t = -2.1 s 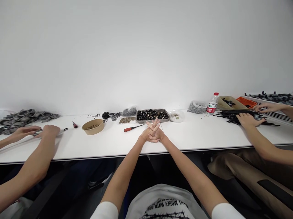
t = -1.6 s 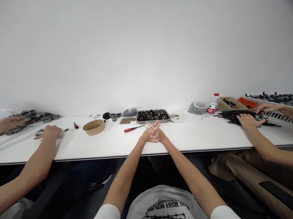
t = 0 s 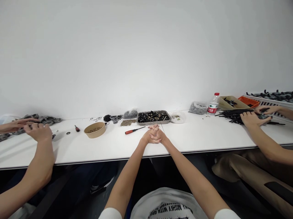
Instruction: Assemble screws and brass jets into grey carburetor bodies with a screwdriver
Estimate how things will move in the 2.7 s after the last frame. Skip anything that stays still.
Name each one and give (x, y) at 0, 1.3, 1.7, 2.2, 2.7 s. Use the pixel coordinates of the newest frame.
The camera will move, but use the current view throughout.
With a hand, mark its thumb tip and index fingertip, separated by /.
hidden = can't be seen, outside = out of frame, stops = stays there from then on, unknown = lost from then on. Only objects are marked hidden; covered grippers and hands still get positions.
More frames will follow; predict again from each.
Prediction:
left hand: (160, 141)/(160, 127) (160, 141)/(160, 127) (160, 134)/(160, 128) (161, 138)/(160, 127) (160, 141)/(160, 127)

